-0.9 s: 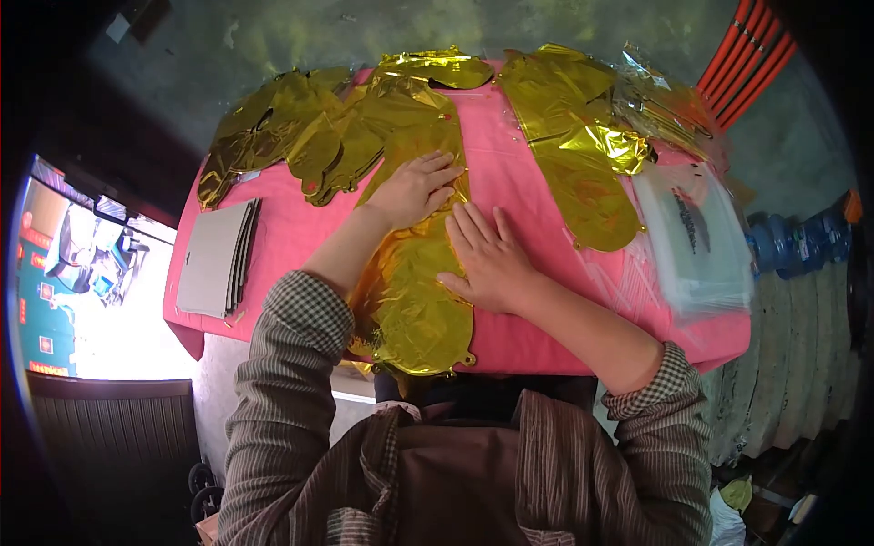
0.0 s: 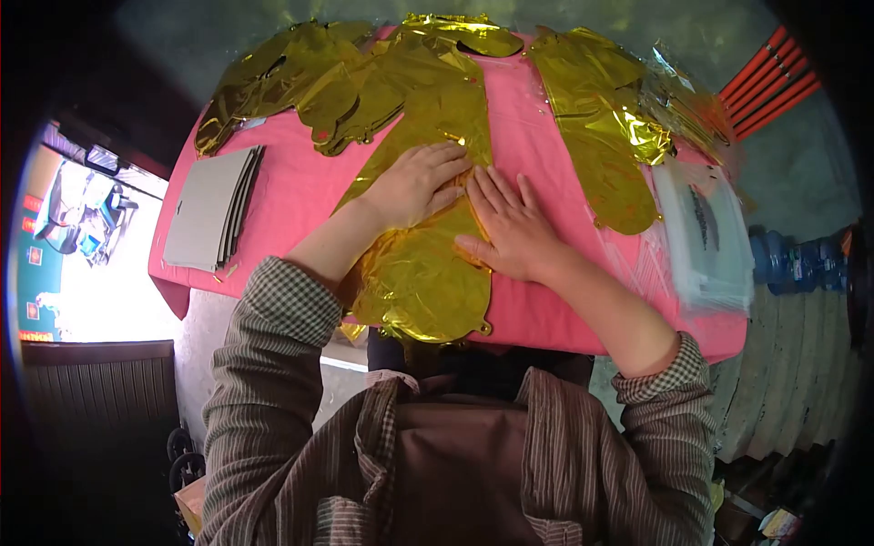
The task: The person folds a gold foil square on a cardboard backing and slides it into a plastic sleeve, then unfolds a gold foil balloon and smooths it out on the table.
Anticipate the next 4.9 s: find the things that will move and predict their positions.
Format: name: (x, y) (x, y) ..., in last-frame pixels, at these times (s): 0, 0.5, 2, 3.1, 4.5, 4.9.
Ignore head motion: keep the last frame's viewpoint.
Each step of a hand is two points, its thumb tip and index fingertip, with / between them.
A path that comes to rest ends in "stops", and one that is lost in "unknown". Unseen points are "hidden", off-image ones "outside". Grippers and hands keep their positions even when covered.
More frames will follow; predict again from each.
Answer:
left hand: (459, 193)/(467, 162) (457, 193)/(468, 162) (456, 300)/(478, 270) (460, 301)/(473, 257) (474, 277)/(482, 248) (474, 275)/(488, 244)
right hand: (461, 238)/(476, 180) (481, 170)/(480, 136) unknown

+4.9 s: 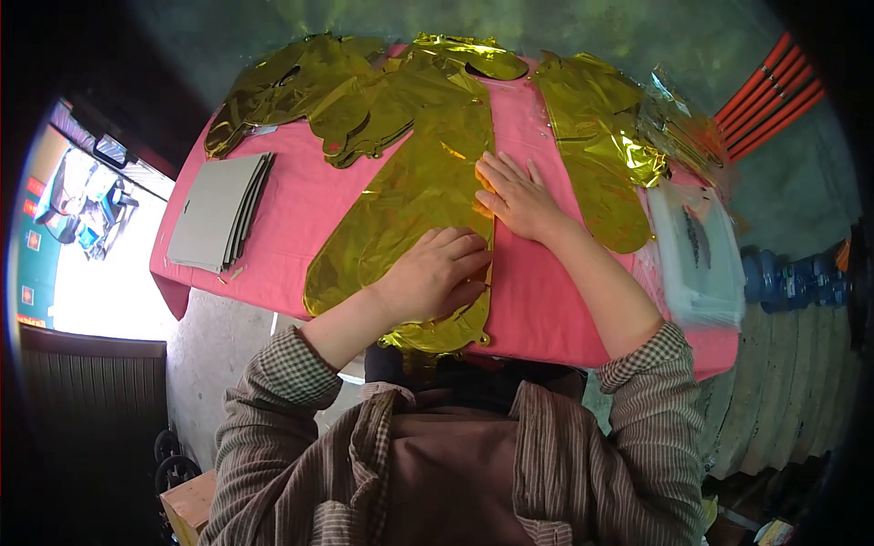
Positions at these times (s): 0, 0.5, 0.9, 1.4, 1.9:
right hand: (483, 194)/(484, 162) (487, 170)/(483, 142) unknown

